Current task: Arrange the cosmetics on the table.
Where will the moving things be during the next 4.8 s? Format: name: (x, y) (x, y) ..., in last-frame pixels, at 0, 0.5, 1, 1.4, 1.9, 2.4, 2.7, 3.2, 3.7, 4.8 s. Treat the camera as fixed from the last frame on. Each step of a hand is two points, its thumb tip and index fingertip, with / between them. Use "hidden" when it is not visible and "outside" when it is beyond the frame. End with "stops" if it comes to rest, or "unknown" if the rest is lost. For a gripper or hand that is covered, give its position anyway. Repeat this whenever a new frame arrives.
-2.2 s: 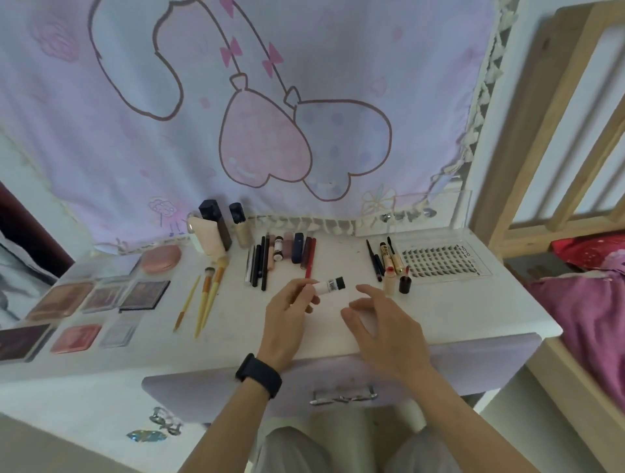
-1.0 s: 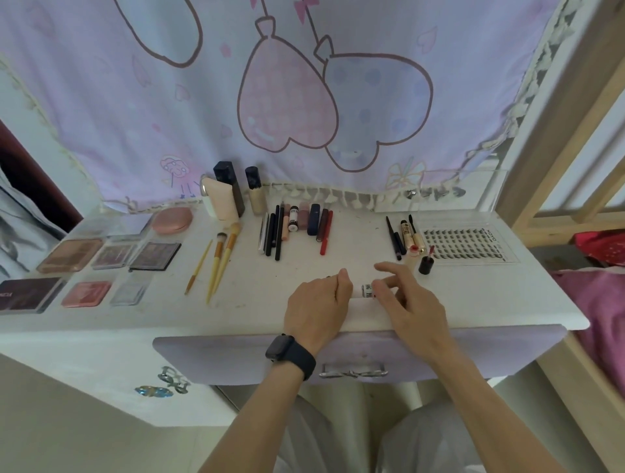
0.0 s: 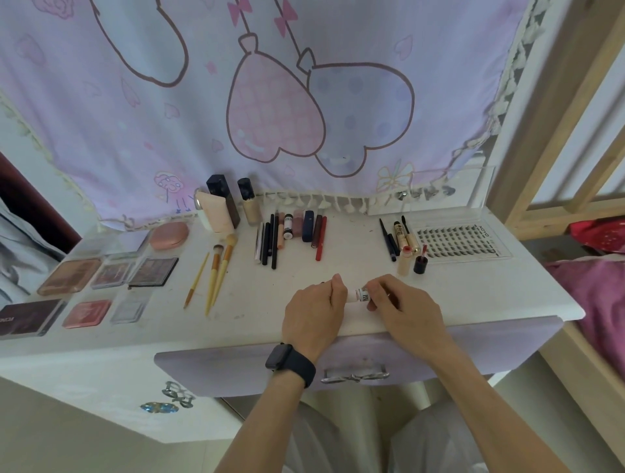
white lip tint tube: (353, 295) (351, 294) (345, 287) (326, 264) (357, 261) (416, 277) (410, 277) stops
black lip tint applicator cap: (363, 294) (364, 292) (385, 278) (389, 272) (443, 276) (434, 275) (431, 277) stops
left hand: (337, 275)/(331, 311) (337, 276)/(331, 309) (328, 272)/(328, 307) (315, 261)/(325, 287) (357, 265)/(356, 257) (423, 280)/(410, 276) (416, 282)/(402, 276) (416, 282)/(404, 277) (381, 301)/(369, 287) (299, 250)/(302, 251)
right hand: (371, 284)/(364, 292) (370, 287)/(364, 289) (388, 284)/(378, 267) (387, 283)/(385, 269) (438, 286)/(440, 271) (430, 280)/(434, 271) (428, 283)/(433, 277) (427, 285)/(433, 279) (438, 302)/(443, 290) (345, 310)/(343, 283)

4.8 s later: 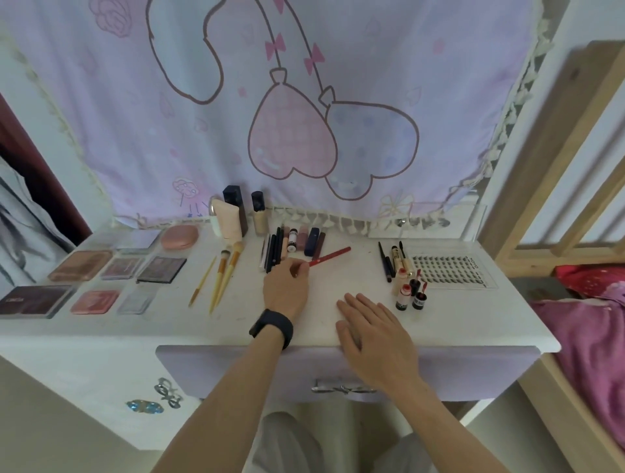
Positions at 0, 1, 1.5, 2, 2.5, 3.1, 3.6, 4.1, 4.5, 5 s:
red liner pen: (330, 257) (339, 314) (336, 315) (334, 311) (328, 309) (330, 312) (329, 322) (315, 297) (321, 255) (362, 266)
red pen cap: hidden hidden hidden hidden hidden hidden hidden (382, 307) (423, 257) (389, 237)
left hand: (303, 262)/(305, 264) (322, 312)/(325, 307) (321, 307)/(318, 310) (316, 303)/(315, 306) (313, 301)/(312, 306) (313, 303)/(309, 314) (315, 311)/(310, 325) (304, 297)/(300, 314) (315, 262)/(318, 265) (365, 254)/(356, 265)
right hand: (341, 321)/(340, 297) (355, 304)/(356, 320) (352, 316)/(350, 318) (354, 296)/(357, 329) (344, 304)/(343, 314) (346, 311)/(346, 320) (340, 311)/(357, 336) (390, 305)/(380, 319) (423, 262)/(419, 267) (386, 241)/(391, 249)

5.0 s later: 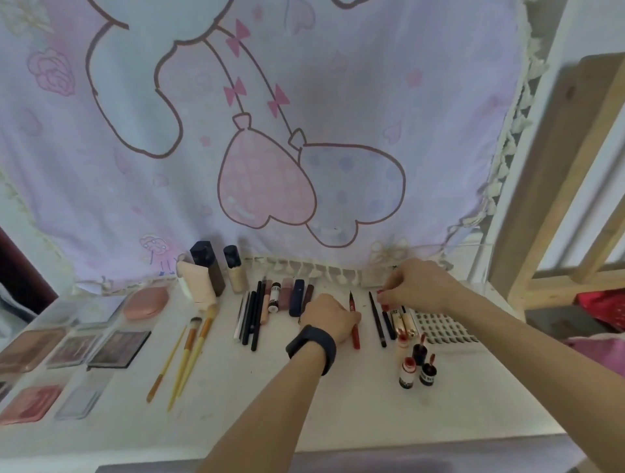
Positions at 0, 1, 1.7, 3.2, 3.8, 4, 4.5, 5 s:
red pen cap: (382, 295) (374, 325) stops
slim maroon lip gloss tube: (308, 296) (308, 296) (308, 296) (332, 382) (331, 387) (331, 386) (331, 386) (323, 393)
left hand: (357, 312)/(348, 324) (368, 306)/(360, 313) (299, 322)/(291, 314) (316, 401)/(314, 383) (308, 399)/(305, 402) (308, 398)/(304, 403) (311, 397)/(305, 405) (301, 397)/(291, 422)
right hand: (379, 299)/(387, 307) (430, 302)/(420, 298) (324, 425)/(320, 389) (351, 379)/(348, 414) (344, 390)/(339, 395) (350, 389)/(346, 407) (355, 396)/(345, 395) (345, 388)/(347, 415)

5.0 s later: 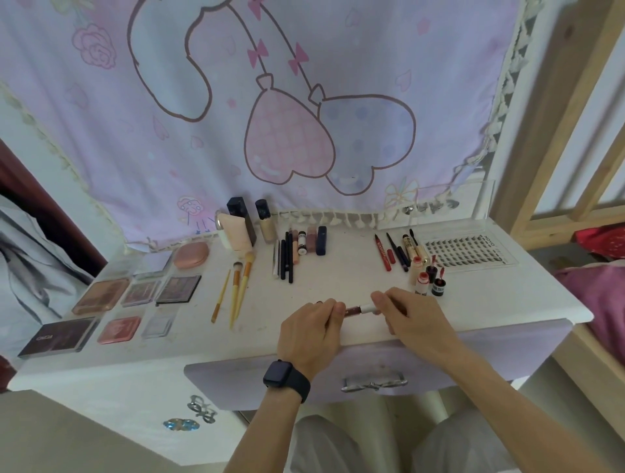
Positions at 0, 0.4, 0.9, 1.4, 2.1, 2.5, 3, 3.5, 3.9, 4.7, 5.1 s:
slim maroon lip gloss tube: (352, 311) (350, 309) (350, 312) (343, 306) (329, 277) (375, 299) (385, 299) (383, 297) (381, 295) hidden hidden
white-capped lip gloss wand: (369, 309) (376, 303) (399, 304) (421, 293) (417, 304) (414, 303) (402, 307) (396, 307) (395, 307) hidden hidden
left hand: (339, 302)/(332, 323) (336, 302)/(331, 323) (335, 301)/(328, 328) (327, 297)/(324, 324) (330, 283)/(332, 286) (388, 294)/(376, 299) (393, 289)/(375, 292) (389, 293)/(380, 293) (386, 292)/(377, 293) (308, 296)/(297, 269) (305, 298)/(300, 277)
right hand: (374, 292)/(376, 313) (385, 300)/(379, 296) (409, 301)/(404, 297) (439, 292)/(434, 286) (425, 317)/(430, 313) (419, 315)/(423, 317) (401, 328)/(411, 325) (393, 327)/(398, 317) (392, 329)/(403, 313) (329, 263)/(332, 247) (312, 248)/(319, 239)

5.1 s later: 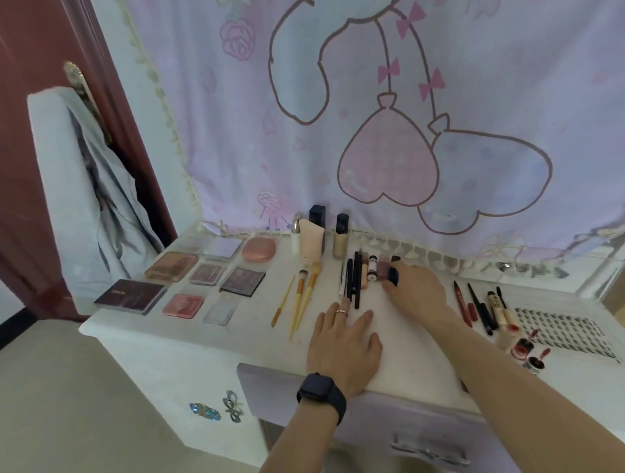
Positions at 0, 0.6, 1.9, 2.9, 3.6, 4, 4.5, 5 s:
navy lipstick: (394, 272) (433, 321) (467, 375) (544, 377) (532, 383) stops
navy lipstick cap: hidden hidden (617, 462) (612, 412) (572, 396) (558, 390) (559, 390) (554, 389)
left hand: (373, 332)/(369, 306) (373, 331)/(367, 307) (458, 364)/(456, 371) (560, 389)/(550, 370) (542, 389)/(527, 373) (540, 387)/(523, 377) (532, 392)/(514, 399) (485, 371)/(476, 349)
right hand: (384, 278)/(392, 269) (458, 342)/(444, 326) (609, 459)/(589, 440) (588, 416)/(601, 398) (556, 397)/(560, 380) (545, 393)/(547, 377) (547, 396)/(545, 373) (568, 427)/(576, 403)

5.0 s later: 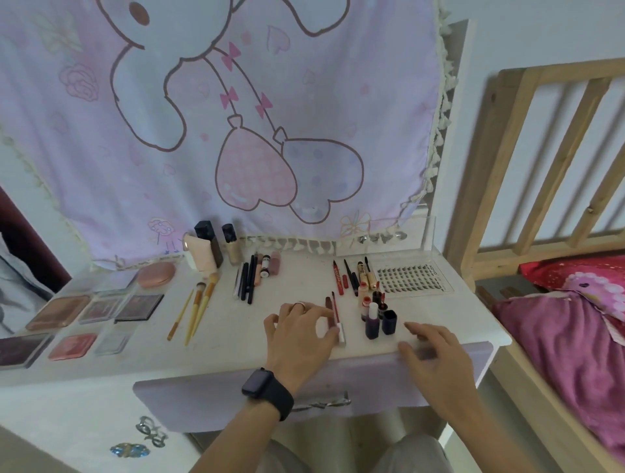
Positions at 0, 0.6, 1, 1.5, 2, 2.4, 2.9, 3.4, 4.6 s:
pink lip gloss tube: (274, 263) (274, 263) (274, 266) (285, 266) (320, 369) (350, 385) (355, 370) (364, 362) (372, 350)
left hand: (336, 322)/(332, 308) (252, 326)/(243, 304) (251, 326)/(241, 303) (252, 326)/(244, 304) (276, 343)/(283, 329) (334, 361)/(333, 388) (337, 348)/(352, 379) (341, 334)/(353, 363) (351, 324)/(370, 356)
right hand: (400, 346)/(404, 326) (275, 315)/(272, 298) (265, 276)/(266, 258) (274, 264)/(286, 252) (329, 356)/(331, 347) (361, 372)/(353, 381) (367, 355)/(363, 369) (371, 348)/(370, 355) (384, 357)/(379, 342)

